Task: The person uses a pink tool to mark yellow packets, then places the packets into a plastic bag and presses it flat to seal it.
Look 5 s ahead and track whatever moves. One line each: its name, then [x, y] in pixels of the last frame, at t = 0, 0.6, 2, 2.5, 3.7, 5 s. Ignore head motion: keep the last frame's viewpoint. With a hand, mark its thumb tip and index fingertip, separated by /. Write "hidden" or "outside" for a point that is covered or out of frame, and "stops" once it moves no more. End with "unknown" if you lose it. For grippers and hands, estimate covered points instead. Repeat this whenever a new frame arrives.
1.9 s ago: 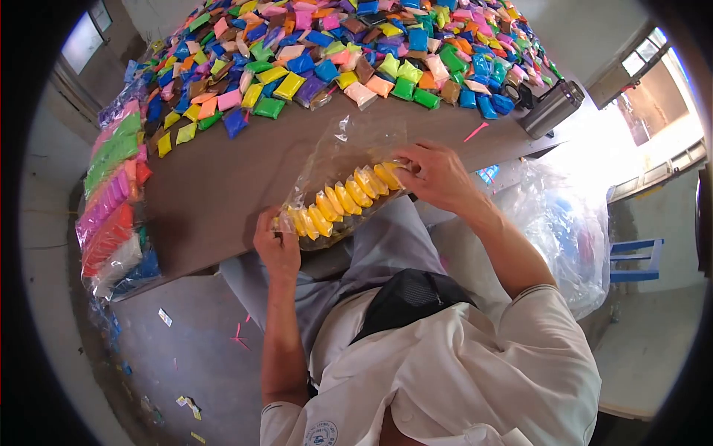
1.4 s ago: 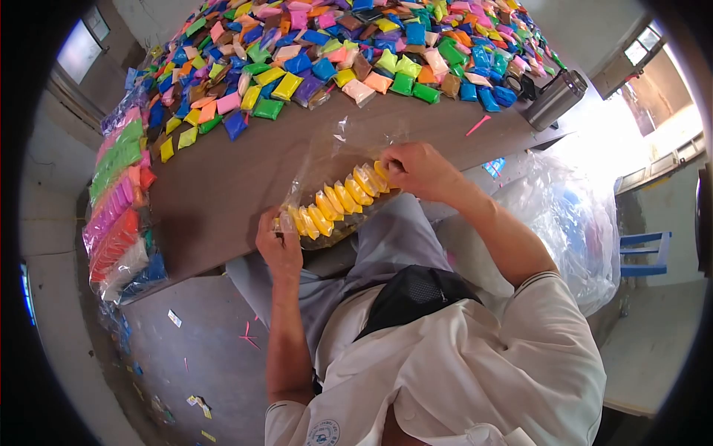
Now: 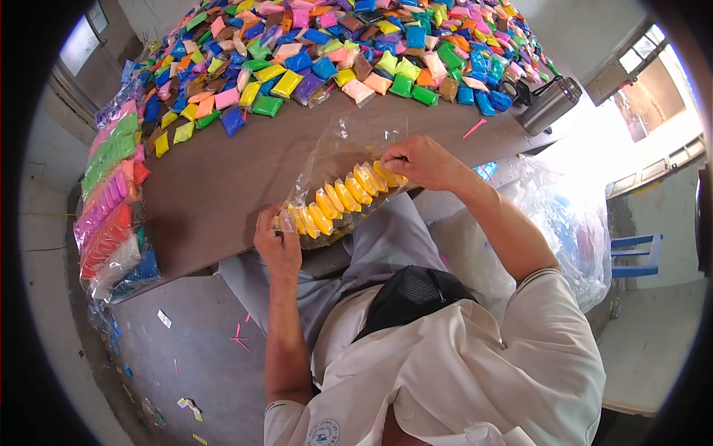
clear plastic bag of yellow packets: [339, 196] [339, 195] [330, 185] [328, 186] [326, 188] [316, 169]
left hand: [285, 215]/[280, 208] [285, 216]/[281, 207] [262, 189]/[269, 193] [260, 190]/[269, 194] [258, 189]/[269, 193] [252, 160]/[253, 162]
right hand: [388, 166]/[386, 161] [388, 156]/[387, 158] [361, 152]/[352, 144] [371, 155]/[375, 154] [342, 219]/[314, 178] [308, 185]/[279, 154]

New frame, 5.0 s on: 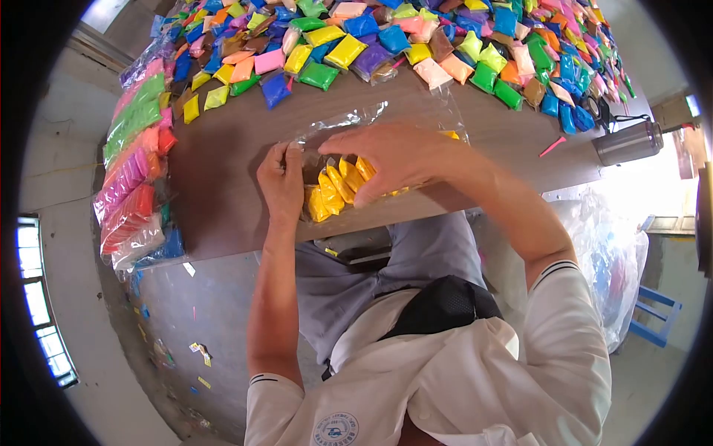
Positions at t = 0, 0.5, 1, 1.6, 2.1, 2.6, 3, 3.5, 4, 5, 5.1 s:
right hand: [362, 199]/[330, 151] [354, 184]/[331, 156] [429, 183]/[421, 141] [405, 185]/[388, 147] [389, 194]/[366, 160] [367, 191]/[347, 161] [437, 145]/[428, 118] [413, 181]/[401, 147] [406, 162]/[403, 152] [398, 164]/[395, 151] [399, 165]/[393, 155]

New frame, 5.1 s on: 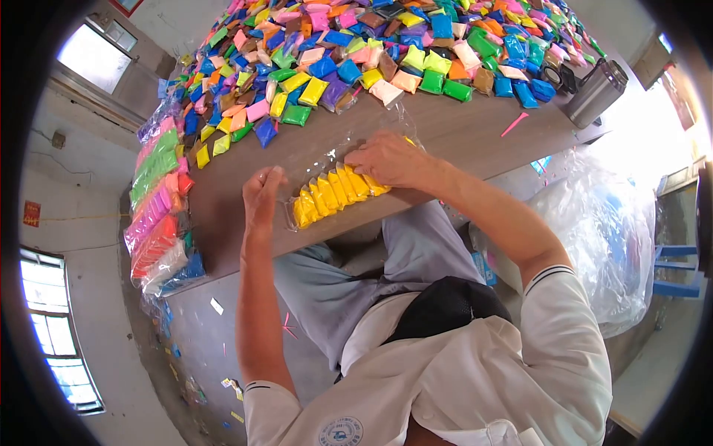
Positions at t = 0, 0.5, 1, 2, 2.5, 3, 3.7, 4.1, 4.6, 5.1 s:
left hand: [278, 169]/[284, 174] [307, 155]/[300, 161] [327, 157]/[320, 159] [328, 182]/[323, 180] [324, 193]/[323, 181] [332, 203]/[328, 189] [350, 189]/[346, 176] [351, 188]/[347, 180] stops
right hand: [360, 170]/[355, 163] [365, 171]/[354, 167] [362, 166]/[359, 162] [364, 190]/[359, 172] [341, 173]/[359, 172] [353, 169]/[366, 174] [359, 167]/[369, 172] [365, 159]/[375, 167] [374, 110]/[402, 127] [398, 115]/[402, 118]

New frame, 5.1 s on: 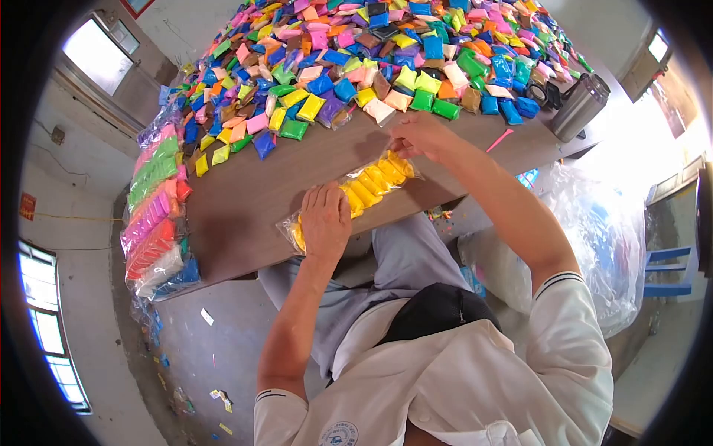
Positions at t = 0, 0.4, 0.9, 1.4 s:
right hand: [390, 132]/[393, 135] [410, 147]/[415, 148] [408, 164]/[415, 162] [406, 169]/[406, 155]

